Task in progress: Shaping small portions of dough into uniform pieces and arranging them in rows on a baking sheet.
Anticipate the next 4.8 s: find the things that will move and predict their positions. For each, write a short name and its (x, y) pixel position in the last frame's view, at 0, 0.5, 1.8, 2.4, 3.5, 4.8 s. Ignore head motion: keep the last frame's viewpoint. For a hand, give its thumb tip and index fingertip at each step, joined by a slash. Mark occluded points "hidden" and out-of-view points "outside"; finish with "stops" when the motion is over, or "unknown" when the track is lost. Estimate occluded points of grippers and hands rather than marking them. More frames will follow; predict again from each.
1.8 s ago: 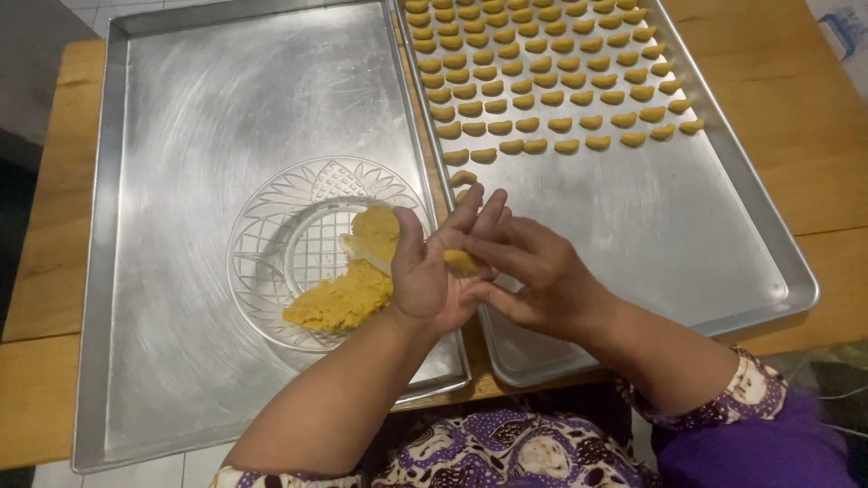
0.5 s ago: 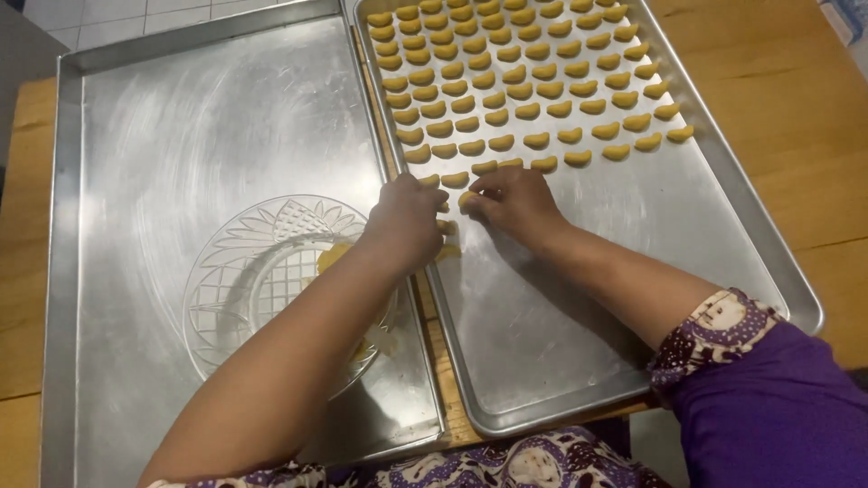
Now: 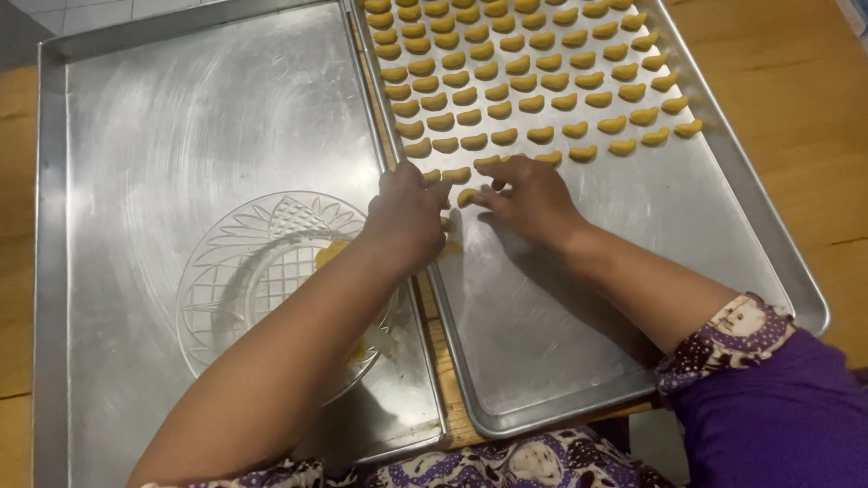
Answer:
translucent plastic spoon: (337, 312) (337, 312) (360, 331) (376, 326) (342, 292) hidden
small yellow dough crescent: hidden hidden hidden hidden (277, 289) (362, 338)
left hand: (442, 221)/(448, 189) (296, 295)/(316, 274) (350, 334)/(328, 323) (357, 335)/(336, 317) (286, 301)/(290, 257) (311, 282)/(365, 287)
right hand: (478, 194)/(479, 170) (349, 335)/(365, 288) (396, 327)/(400, 327) (400, 327)/(412, 333) (367, 314)/(373, 317) (358, 388)/(310, 219)

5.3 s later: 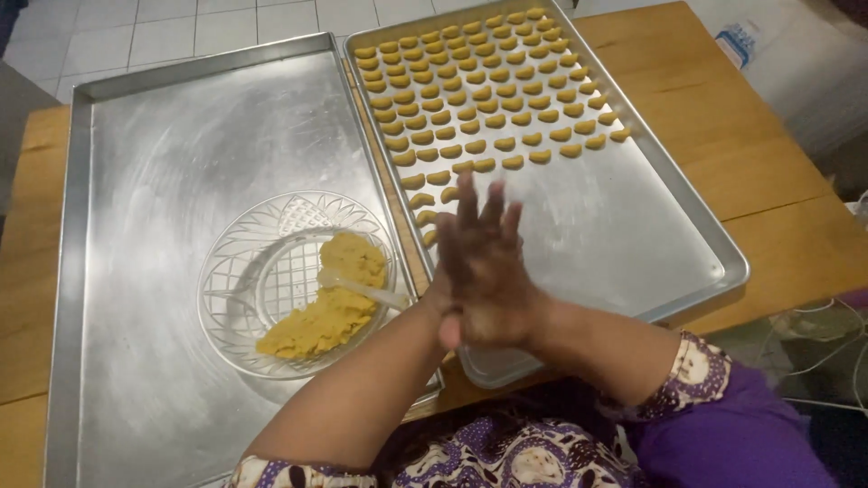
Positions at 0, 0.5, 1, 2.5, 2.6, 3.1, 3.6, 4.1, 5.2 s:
translucent plastic spoon: (364, 289) (364, 289) (364, 289) (364, 289) (364, 289) (364, 289) (364, 289) (364, 289) (367, 269)
small yellow dough crescent: hidden hidden hidden (468, 263) (475, 263) (510, 250) (482, 184) stops
left hand: (436, 359)/(436, 218) (396, 213)/(489, 209) (385, 235)/(471, 184) (389, 228)/(473, 208) (410, 222)/(476, 210) (488, 209)/(471, 209) (453, 201)/(462, 183) (464, 208)/(466, 187) (314, 304)/(313, 271)
right hand: (451, 311)/(454, 189) (430, 348)/(425, 233) (444, 202)/(498, 140) (466, 280)/(458, 242) (476, 270)/(467, 247) (505, 253)/(502, 246) (484, 187)/(484, 176) (494, 195)/(494, 188) (380, 294)/(376, 269)

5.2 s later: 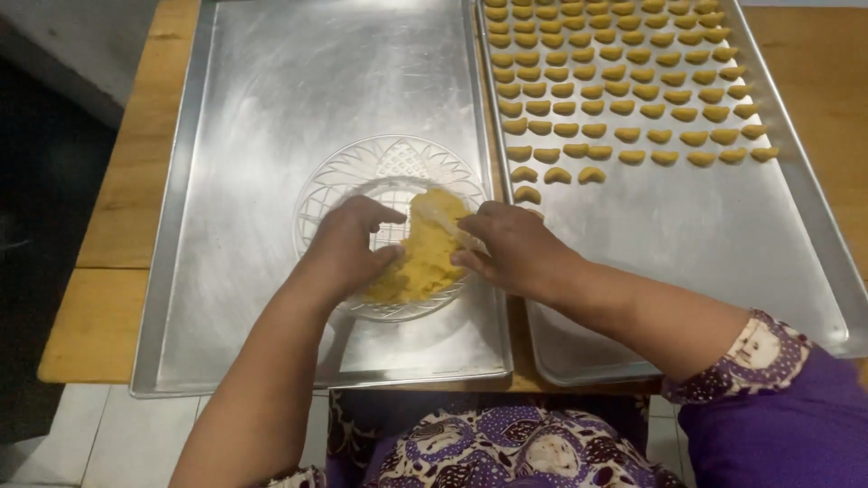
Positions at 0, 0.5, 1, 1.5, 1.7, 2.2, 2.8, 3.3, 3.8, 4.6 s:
translucent plastic spoon: (454, 229) (444, 220) (437, 256) (455, 243) (454, 242) (442, 230) (450, 236) stops
left hand: (396, 251)/(402, 218) (423, 275)/(399, 261) (419, 267)/(395, 267) (421, 250)/(392, 213) (420, 246)/(404, 196) (387, 227)/(396, 204) (393, 233)/(409, 215) (480, 221)/(503, 185) (500, 166)/(627, 182) (492, 177)/(614, 151)
right hand: (462, 258)/(461, 231) (479, 239)/(469, 222) (465, 261)/(469, 264) (463, 242)/(462, 266) (461, 244)/(451, 267) (447, 237)/(454, 253) (448, 246)/(454, 229) (561, 262)/(532, 146) (547, 222)/(577, 107) (506, 199)/(612, 129)

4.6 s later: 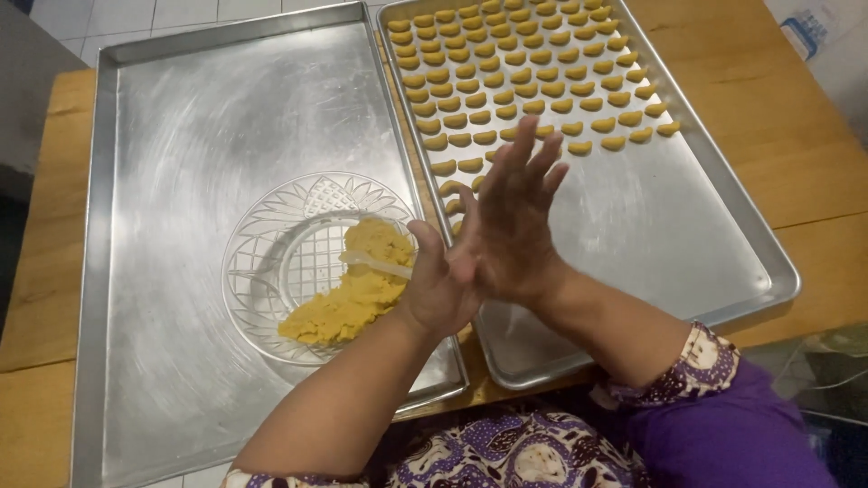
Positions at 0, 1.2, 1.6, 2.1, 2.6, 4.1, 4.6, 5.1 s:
small yellow dough crescent: hidden (469, 260) (480, 268) (508, 272) (559, 179) (552, 167) stops
left hand: (394, 214)/(511, 165) (393, 216)/(502, 196) (406, 219)/(482, 202) (484, 233)/(483, 206) (523, 250)/(521, 235) (578, 224)/(535, 180) (578, 283)/(563, 243) (312, 258)/(313, 229)
right hand: (425, 226)/(500, 148) (495, 259)/(499, 137) (484, 275)/(473, 257) (503, 278)/(497, 269) (560, 185)/(562, 170) (557, 177)/(554, 167) (573, 171)/(574, 153) (404, 278)/(389, 255)

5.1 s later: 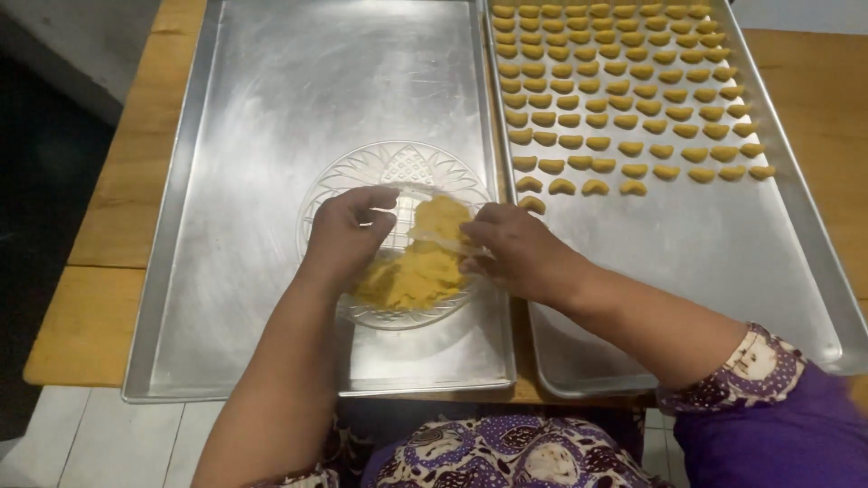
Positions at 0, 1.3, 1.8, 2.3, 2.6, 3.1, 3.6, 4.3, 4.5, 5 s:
translucent plastic spoon: (450, 244) (456, 235) (479, 244) (459, 247) (456, 225) hidden hidden hidden hidden (475, 246)
small yellow dough crescent: hidden hidden hidden hidden hidden (423, 231) (414, 237) (403, 245) (455, 255) hidden
left hand: (388, 222)/(393, 194) (430, 281)/(397, 263) (435, 285)/(408, 253) (442, 237)/(441, 212) (385, 228)/(390, 191) (399, 203)/(453, 206) (435, 242)/(465, 228) (413, 223)/(428, 187) (399, 185)/(471, 211) (522, 292)/(567, 166)
right hand: (471, 263)/(461, 237) (504, 258)/(495, 246) (505, 247)/(509, 245) (474, 262)/(472, 265) (484, 250)/(475, 241) (428, 254)/(419, 232) (438, 266)/(426, 258) (458, 264)/(452, 262) (476, 272)/(451, 165) (531, 304)/(549, 169)

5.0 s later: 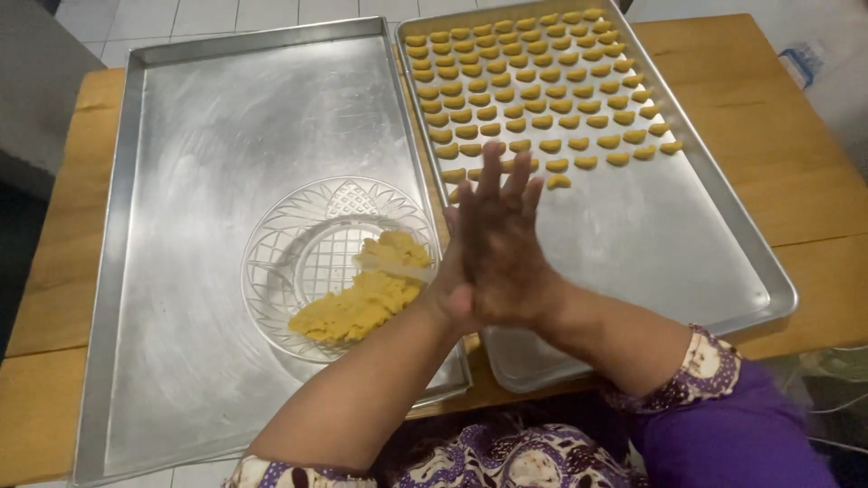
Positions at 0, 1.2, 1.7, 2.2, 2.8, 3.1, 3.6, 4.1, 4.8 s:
small yellow dough crescent: hidden hidden hidden (511, 267) (499, 265) (494, 265) (485, 264) (485, 261) (488, 253)
left hand: (443, 304)/(461, 180) (441, 246)/(502, 212) (434, 245)/(533, 179) (442, 249)/(536, 210) (452, 309)/(511, 200) (444, 236)/(527, 188) (408, 219)/(508, 196) (459, 204)/(485, 182) (438, 216)/(477, 206)
right hand: (450, 314)/(445, 186) (467, 386)/(460, 258) (477, 335)/(489, 204) (506, 230)/(568, 147) (489, 253)/(540, 161) (480, 283)/(524, 178) (500, 253)/(510, 218) (488, 268)/(481, 251) (491, 260)/(486, 238)

